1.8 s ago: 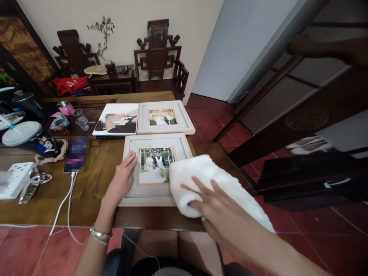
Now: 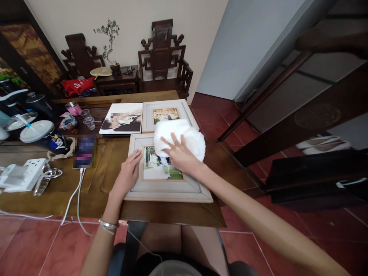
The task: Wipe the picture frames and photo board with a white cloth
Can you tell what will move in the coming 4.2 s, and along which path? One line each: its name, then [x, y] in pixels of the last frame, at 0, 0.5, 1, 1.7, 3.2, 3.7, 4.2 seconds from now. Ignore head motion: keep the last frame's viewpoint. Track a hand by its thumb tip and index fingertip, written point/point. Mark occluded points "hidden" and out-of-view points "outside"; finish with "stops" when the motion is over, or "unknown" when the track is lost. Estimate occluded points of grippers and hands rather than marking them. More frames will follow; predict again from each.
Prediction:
white fluffy cloth: [179, 140] [179, 181] [176, 150] [171, 148] hidden [221, 181] [151, 134]
left hand: [138, 163]/[144, 154] [138, 163]/[145, 153] [137, 164]/[144, 153] [133, 168]/[140, 150] stops
right hand: [176, 157]/[162, 152] [180, 205]/[161, 201] [171, 166]/[158, 163] [167, 165]/[158, 165] unknown

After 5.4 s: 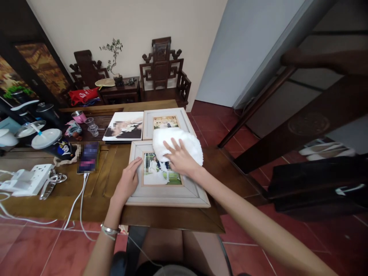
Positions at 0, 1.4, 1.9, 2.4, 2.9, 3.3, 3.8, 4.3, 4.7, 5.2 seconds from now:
white fluffy cloth: [178, 146] [171, 182] [153, 154] [191, 189] [177, 193] [206, 173] [169, 135] [181, 143] [204, 174] [184, 144]
left hand: [135, 172]/[144, 160] [141, 167]/[142, 155] [135, 169]/[132, 149] [141, 166]/[144, 158] [142, 168]/[144, 158] [142, 170]/[146, 160] [141, 169]/[145, 160] [135, 172]/[144, 159] stops
right hand: [172, 162]/[164, 156] [171, 204]/[154, 199] [142, 172]/[134, 166] [179, 219]/[165, 211] [169, 221]/[157, 215] [209, 198]/[190, 193] [171, 153]/[156, 150] [179, 155]/[167, 156] [201, 195]/[185, 193] [179, 161]/[169, 154]

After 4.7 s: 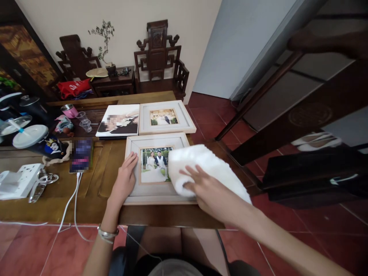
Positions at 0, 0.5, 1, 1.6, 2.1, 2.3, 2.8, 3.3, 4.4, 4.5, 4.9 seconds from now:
white fluffy cloth: [204, 170] [182, 139] [189, 192] [172, 146] [172, 179] [168, 147] [173, 180] [165, 181] [142, 139] [149, 136] [196, 148]
left hand: [132, 170]/[141, 157] [132, 170]/[142, 158] [132, 168]/[142, 156] [132, 168]/[141, 157] [133, 168]/[142, 156] [135, 165]/[138, 152] [133, 164]/[135, 151] [134, 165]/[138, 153] [132, 165]/[119, 147] [133, 165]/[121, 147] [132, 167]/[138, 152]
right hand: [200, 192]/[184, 190] [177, 157]/[166, 150] [179, 221]/[162, 210] [165, 163]/[153, 157] [167, 203]/[151, 193] [157, 166]/[147, 157] [167, 207]/[155, 200] [158, 213]/[144, 203] [144, 153]/[132, 155] [149, 151]/[137, 153] [196, 167]/[182, 167]

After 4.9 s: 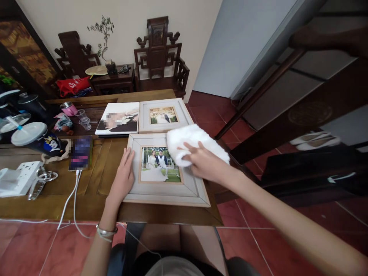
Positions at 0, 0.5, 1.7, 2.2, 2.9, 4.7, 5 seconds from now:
white fluffy cloth: [195, 146] [178, 151] [188, 164] [165, 147] [184, 149] [172, 176] [172, 176]
picture frame with green garden wedding photo: [160, 165] [160, 165] [160, 165] [160, 165] [160, 165] [159, 101] [163, 107]
left hand: [131, 165]/[137, 150] [138, 167]/[138, 149] [131, 171]/[140, 156] [135, 166]/[136, 153] [135, 167]/[140, 158] [132, 105]/[134, 108] [143, 108]/[141, 109]
right hand: [195, 165]/[181, 165] [168, 169]/[155, 161] [182, 189]/[169, 183] [153, 169]/[145, 161] [174, 169]/[163, 162] [201, 99]/[193, 112] [188, 112]/[189, 118]

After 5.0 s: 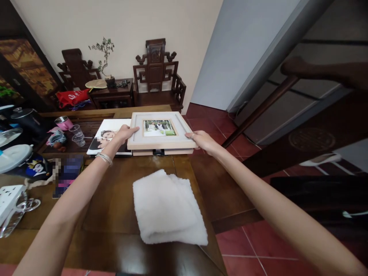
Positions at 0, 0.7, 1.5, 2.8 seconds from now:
white fluffy cloth: [168, 209] [168, 209] [163, 210] [172, 244]
left hand: [139, 128]/[137, 128] [139, 129]/[134, 130] [147, 192]/[143, 175] [140, 221]/[139, 197]
right hand: [185, 134]/[187, 140] [188, 140]/[189, 140] [186, 207]/[185, 215] [171, 179]/[176, 202]

